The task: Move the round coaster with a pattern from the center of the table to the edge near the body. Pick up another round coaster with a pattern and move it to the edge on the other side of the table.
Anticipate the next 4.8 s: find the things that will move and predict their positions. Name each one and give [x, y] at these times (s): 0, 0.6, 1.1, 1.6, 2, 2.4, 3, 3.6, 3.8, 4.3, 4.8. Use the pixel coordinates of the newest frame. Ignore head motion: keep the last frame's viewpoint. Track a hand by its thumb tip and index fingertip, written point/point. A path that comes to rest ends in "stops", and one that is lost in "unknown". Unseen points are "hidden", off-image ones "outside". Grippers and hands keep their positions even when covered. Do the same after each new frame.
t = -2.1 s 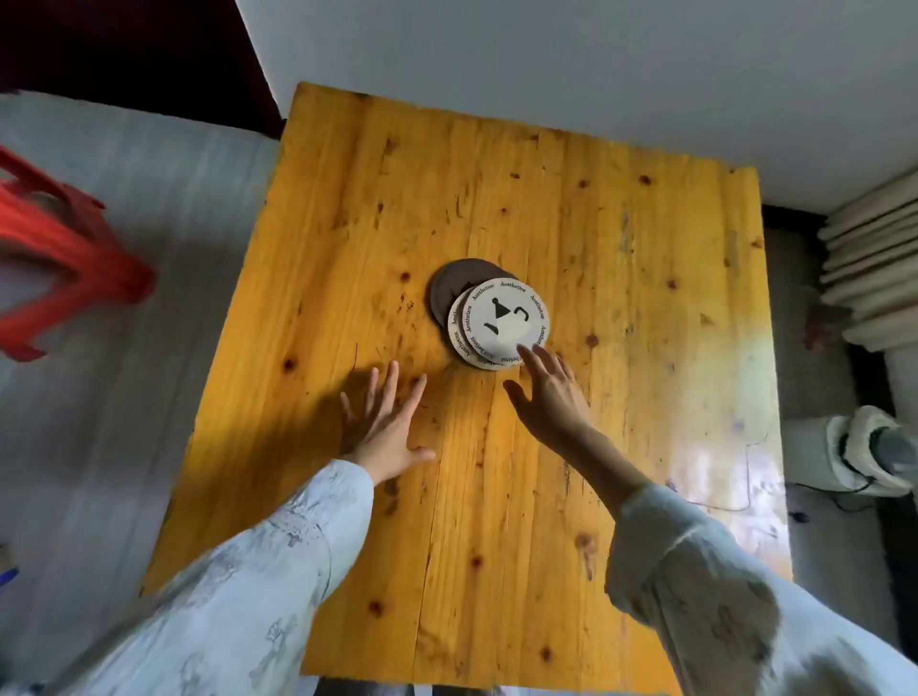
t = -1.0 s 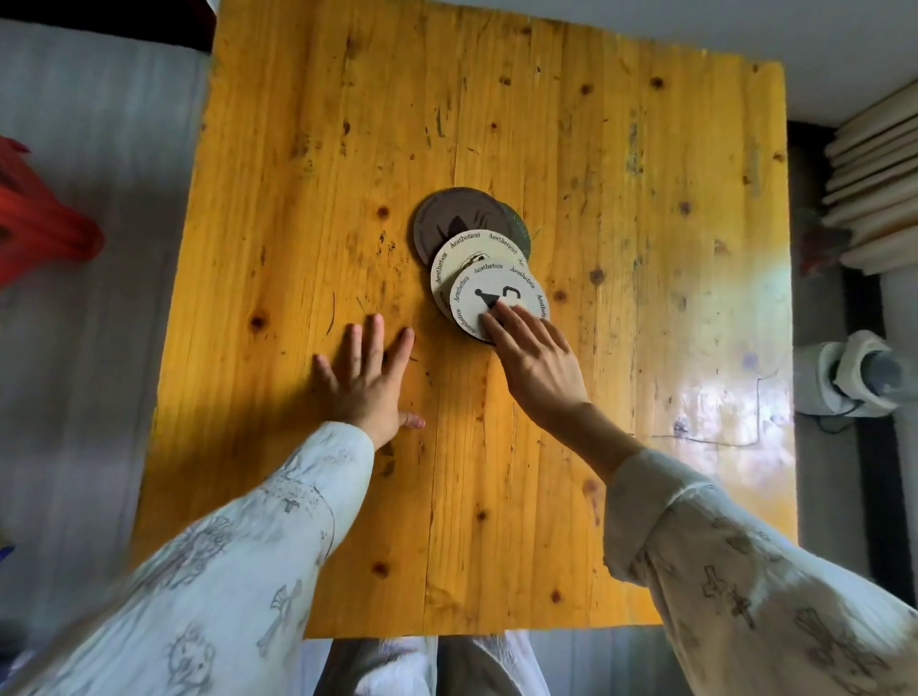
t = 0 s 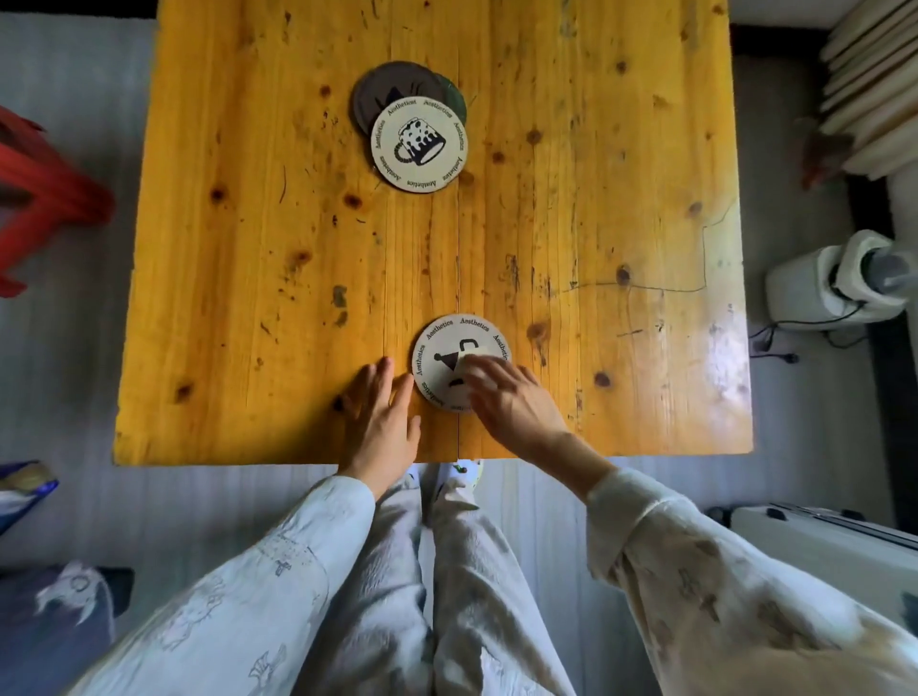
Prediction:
light gray teapot coaster: [460, 363] [457, 378] [452, 385] [455, 401] [455, 407] stops
cream beer mug coaster: [419, 144] [419, 144] [419, 144] [419, 144] [419, 144] [419, 144] [419, 144] [419, 144] [416, 155] [458, 162] [820, 316]
left hand: [417, 410]/[410, 366] [410, 412]/[409, 359] [406, 410]/[401, 366] [411, 422]/[411, 380] [405, 433]/[409, 384] [407, 430]/[412, 385] [395, 363]/[379, 326] [369, 283]/[348, 195] [368, 281]/[348, 193] [361, 273]/[347, 199] [635, 323]/[629, 288]
right hand: [471, 392]/[464, 368] [504, 363]/[497, 340] [509, 368]/[492, 348] [509, 393]/[495, 373] [512, 407]/[497, 382] [514, 403]/[494, 383] [508, 343]/[505, 328] [454, 153]/[465, 139] [443, 134]/[461, 131] [495, 168]/[491, 157] [851, 346]/[878, 340]

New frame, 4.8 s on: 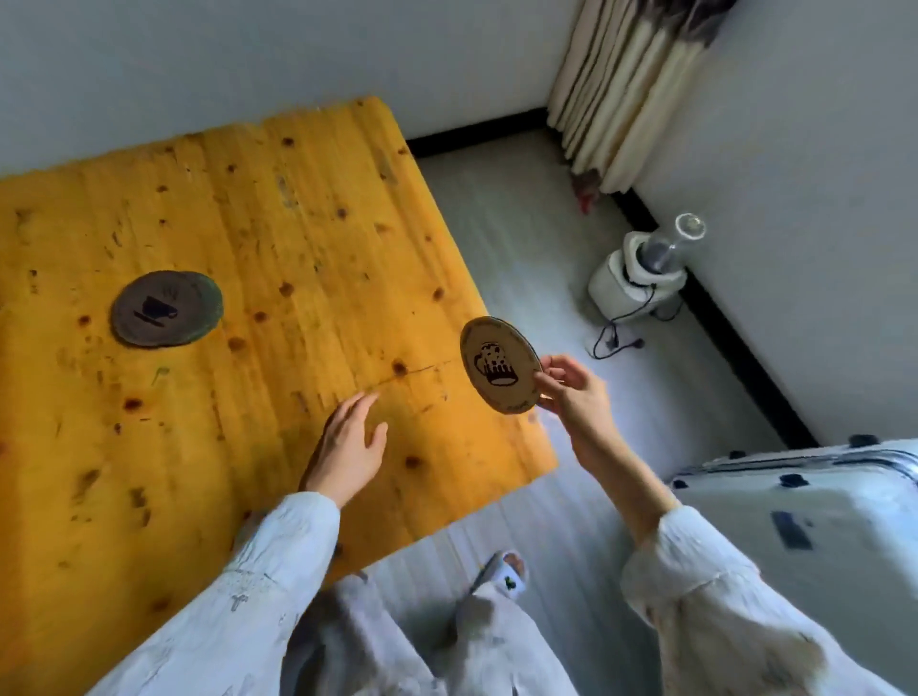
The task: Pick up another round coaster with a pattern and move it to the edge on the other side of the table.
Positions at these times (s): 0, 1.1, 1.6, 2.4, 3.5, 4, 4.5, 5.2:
cream beer mug coaster: [501, 364] [708, 206] [598, 147] [433, 250] [412, 262] [419, 255] [424, 259] [426, 259]
left hand: [384, 421]/[377, 391] [634, 249]/[612, 234] [564, 220]/[534, 216] [426, 271]/[398, 272] [430, 293]/[402, 300] [445, 280]/[411, 286] stops
right hand: [532, 377]/[531, 372] [734, 198]/[748, 190] [614, 130]/[626, 115] [430, 218]/[420, 223] [390, 204]/[393, 218] [386, 209]/[397, 222] [409, 216]/[420, 230] [413, 215]/[420, 230]

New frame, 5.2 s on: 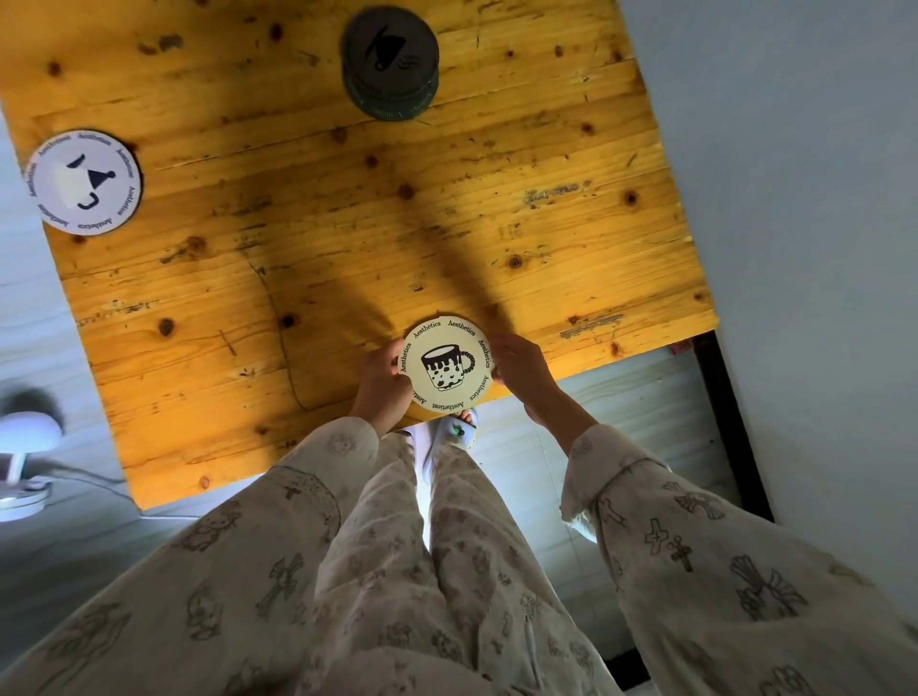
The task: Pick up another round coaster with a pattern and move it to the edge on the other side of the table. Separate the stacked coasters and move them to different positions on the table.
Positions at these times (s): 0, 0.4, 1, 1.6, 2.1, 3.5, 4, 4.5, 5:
brown coffee cup coaster: [390, 55] [390, 55] [390, 55] [387, 42] [469, 111] [552, 132] [552, 136] [561, 103] [571, 96]
left hand: [406, 379]/[411, 338] [386, 319]/[386, 288] [361, 208]/[333, 99] [360, 204]/[329, 95] [359, 204]/[329, 95] [523, 118]/[532, 61] [521, 117]/[531, 74] [519, 125]/[520, 85] [557, 134]/[538, 65]
right hand: [496, 349]/[482, 358] [490, 301]/[487, 298] [411, 116]/[416, 88] [401, 96]/[407, 105] [515, 125]/[509, 139] [547, 163]/[585, 119] [543, 179]/[583, 111] [608, 117]/[637, 87] [592, 127]/[603, 93]

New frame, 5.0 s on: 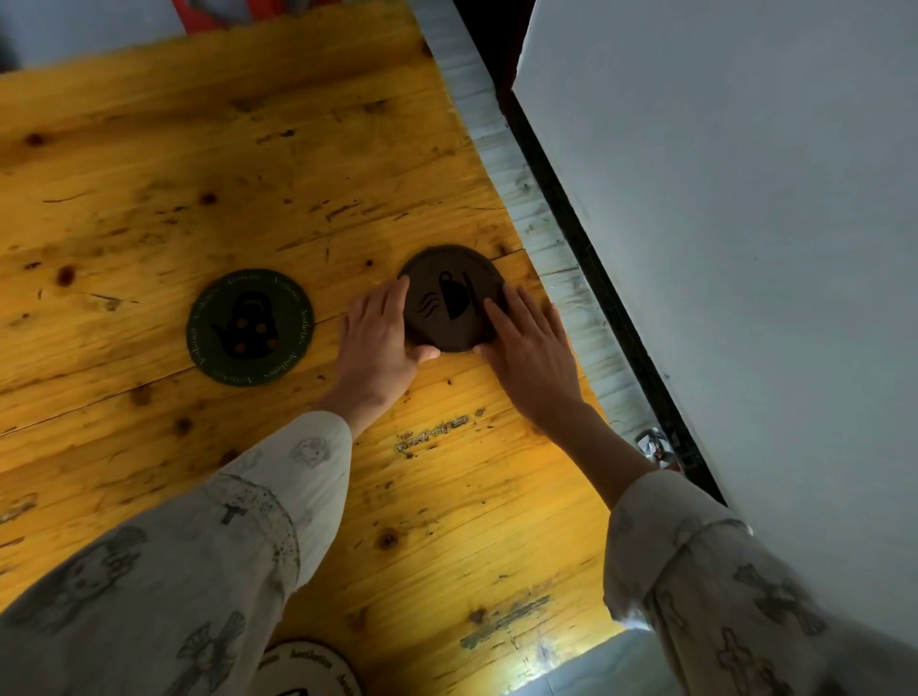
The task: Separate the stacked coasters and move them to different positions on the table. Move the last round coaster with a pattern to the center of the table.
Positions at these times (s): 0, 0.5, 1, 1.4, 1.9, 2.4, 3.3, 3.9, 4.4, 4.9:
brown coffee cup coaster: [452, 299] [475, 274] [476, 270] stops
left hand: [437, 349]/[402, 274] [465, 325]/[428, 249] [467, 320]/[433, 246] [432, 368]/[405, 285] [5, 693]/outside outside outside outside outside outside
right hand: [478, 340]/[490, 294] [508, 312]/[515, 271] [514, 307]/[519, 265] [499, 358]/[509, 309] [200, 616]/[218, 543] outside outside outside outside outside

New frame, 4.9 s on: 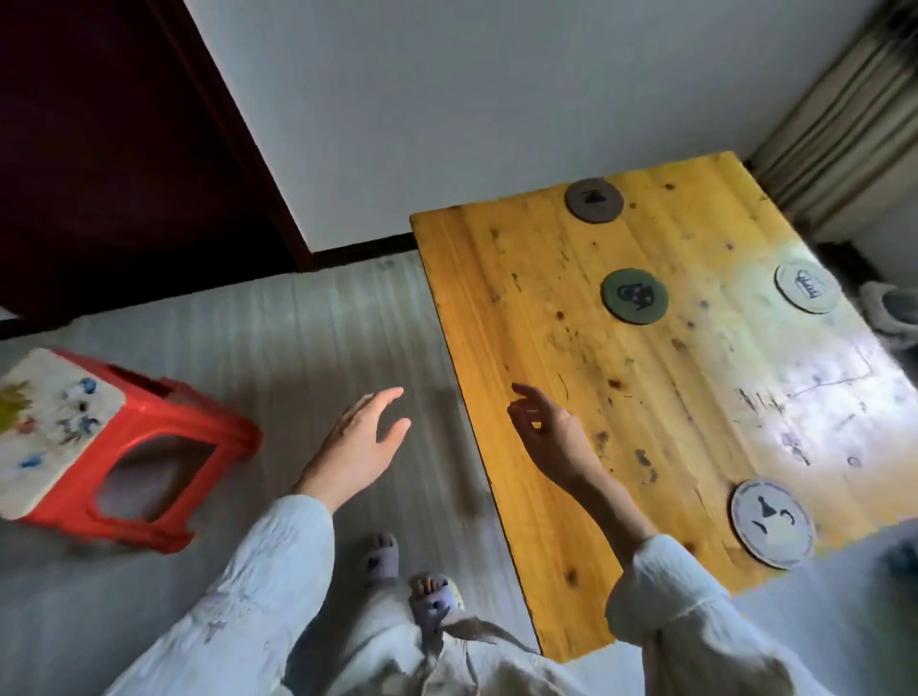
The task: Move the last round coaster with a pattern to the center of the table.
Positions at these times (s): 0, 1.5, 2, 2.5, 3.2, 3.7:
green dotted teapot coaster: [634, 296] [618, 309] [555, 363] [504, 363] [491, 347] [486, 338]
left hand: [404, 421]/[402, 390] [512, 331]/[528, 272] [489, 332]/[501, 307] [470, 348]/[484, 332] [464, 328]/[480, 310] [457, 315]/[479, 301]
right hand: [510, 406]/[511, 384] [608, 292]/[627, 277] [557, 346]/[586, 336] [517, 369]/[537, 383] [513, 356]/[525, 365] [508, 352]/[517, 361]

